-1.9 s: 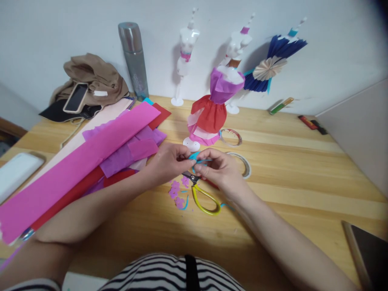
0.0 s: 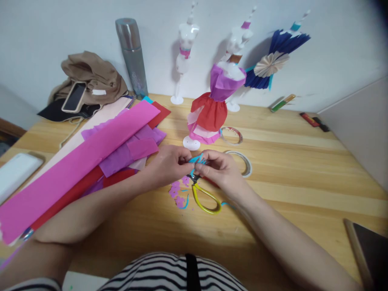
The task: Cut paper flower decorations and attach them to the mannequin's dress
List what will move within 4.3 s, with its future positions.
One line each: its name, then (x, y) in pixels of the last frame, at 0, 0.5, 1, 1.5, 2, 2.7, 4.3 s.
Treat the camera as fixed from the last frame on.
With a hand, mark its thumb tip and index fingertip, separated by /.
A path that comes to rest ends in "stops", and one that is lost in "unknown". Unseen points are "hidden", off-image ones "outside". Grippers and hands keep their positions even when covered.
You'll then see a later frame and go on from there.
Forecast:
turquoise paper cutout: (197, 162) (198, 159) (201, 154) (200, 155) (201, 159) (199, 166) (200, 168)
left hand: (193, 167)/(184, 171) (202, 155)/(188, 167) (203, 164)/(198, 163) (206, 163)/(190, 168) (200, 166)/(191, 171) (201, 170)/(191, 173) (194, 172)/(188, 176)
right hand: (190, 167)/(199, 167) (197, 160)/(200, 165) (200, 157)/(203, 162) (198, 159)/(200, 163) (196, 166)/(197, 156) (196, 162)/(202, 166) (206, 196)/(199, 185)

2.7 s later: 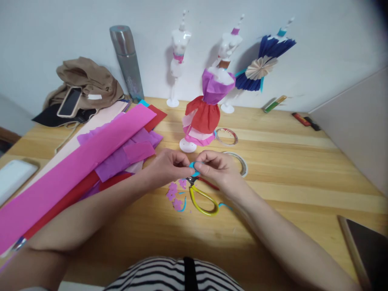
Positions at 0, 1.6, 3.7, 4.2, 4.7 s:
turquoise paper cutout: (194, 168) (195, 171) (180, 212) stops
yellow and red handled scissors: (197, 191) (198, 191) (224, 232) (226, 227) (229, 227)
left hand: (197, 172)/(187, 176) (189, 174)/(183, 179) (173, 216)/(167, 218) (174, 217)/(169, 219) (175, 219)/(168, 220)
right hand: (191, 165)/(197, 169) (203, 198)/(196, 187) (219, 257)/(195, 223) (201, 221)/(194, 219) (211, 234)/(196, 219)

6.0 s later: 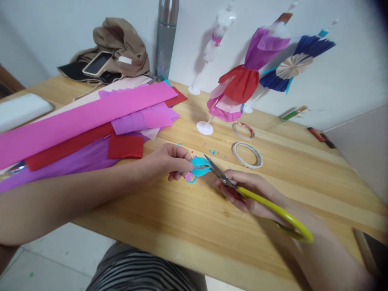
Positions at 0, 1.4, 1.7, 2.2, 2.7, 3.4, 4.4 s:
turquoise paper cutout: (200, 167) (199, 167) (199, 168) (197, 171) (197, 173) (195, 175) (192, 179)
yellow and red handled scissors: (247, 194) (246, 193) (247, 194) (247, 197) (246, 198) (246, 199) (246, 203)
left hand: (195, 169)/(186, 174) (193, 170)/(186, 173) (192, 171)/(186, 174) (190, 173)/(183, 174) (190, 176)/(182, 176) (189, 179)/(177, 177) (191, 183)/(175, 180)
right hand: (231, 199)/(213, 189) (233, 201)/(214, 188) (239, 201)/(215, 189) (233, 202)/(216, 193) (233, 207)/(216, 194) (232, 211)/(216, 198) (231, 214)/(219, 203)

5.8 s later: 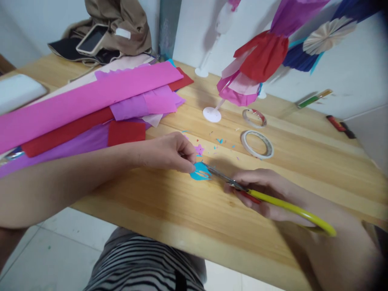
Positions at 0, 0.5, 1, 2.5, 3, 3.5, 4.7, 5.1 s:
turquoise paper cutout: (201, 171) (201, 173) (201, 173) (199, 173) (197, 177) (194, 181) (195, 191) (195, 191)
yellow and red handled scissors: (258, 196) (255, 196) (251, 192) (252, 193) (251, 197) (251, 203) hidden (254, 206)
left hand: (192, 174)/(182, 173) (191, 175)/(179, 173) (189, 174)/(183, 174) (190, 172)/(181, 170) (187, 177)/(176, 174) (183, 178)/(176, 179) (186, 194)/(175, 186) (187, 195)/(174, 185)
right hand: (240, 204)/(225, 197) (236, 210)/(223, 195) (236, 204)/(223, 194) (237, 205)/(224, 196) (240, 211)/(225, 200) (234, 216)/(232, 207) unknown

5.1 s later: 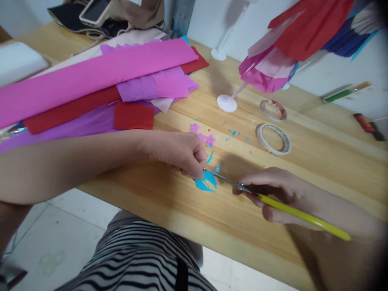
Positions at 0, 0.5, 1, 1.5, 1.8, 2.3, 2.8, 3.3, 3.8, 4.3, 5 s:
turquoise paper cutout: (207, 181) (207, 182) (206, 183) (204, 185) (205, 184) (223, 123) (224, 127) (227, 129) (224, 142) (221, 147) (226, 131)
yellow and red handled scissors: (269, 201) (268, 202) (268, 202) (266, 205) (277, 191) (248, 165) (249, 174) (257, 180) (270, 185) stops
left hand: (197, 185)/(184, 172) (200, 186)/(185, 174) (197, 181)/(185, 176) (197, 185)/(184, 176) (196, 180)/(185, 177) (218, 128)/(205, 132) (211, 130)/(204, 136) (217, 134)/(206, 139) (216, 142)/(208, 149) (213, 150)/(209, 156) (226, 122)/(222, 127)

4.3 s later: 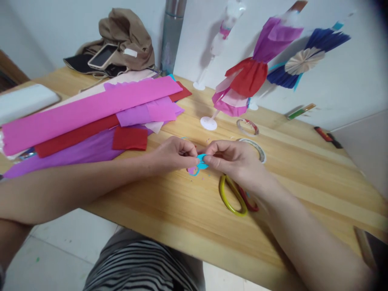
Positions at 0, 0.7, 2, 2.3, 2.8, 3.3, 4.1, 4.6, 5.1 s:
turquoise paper cutout: (202, 162) (205, 149) (201, 149) (201, 149) (199, 148) (196, 145) (201, 158) (204, 161) (204, 165)
yellow and red handled scissors: (235, 191) (235, 191) hidden hidden hidden (229, 182) (235, 179) (241, 176) (243, 181)
left hand: (198, 164)/(194, 169) (202, 142)/(203, 146) (204, 152)/(200, 159) (204, 150)/(198, 156) (196, 146)/(192, 154) (194, 143)/(187, 154) (200, 154)/(195, 165) (203, 157)/(198, 165) (202, 161)/(191, 169)
right hand: (197, 159)/(207, 163) (206, 146)/(211, 150) (203, 147)/(206, 150) (202, 148)/(206, 152) (201, 150)/(202, 149) (228, 188)/(223, 176) unknown

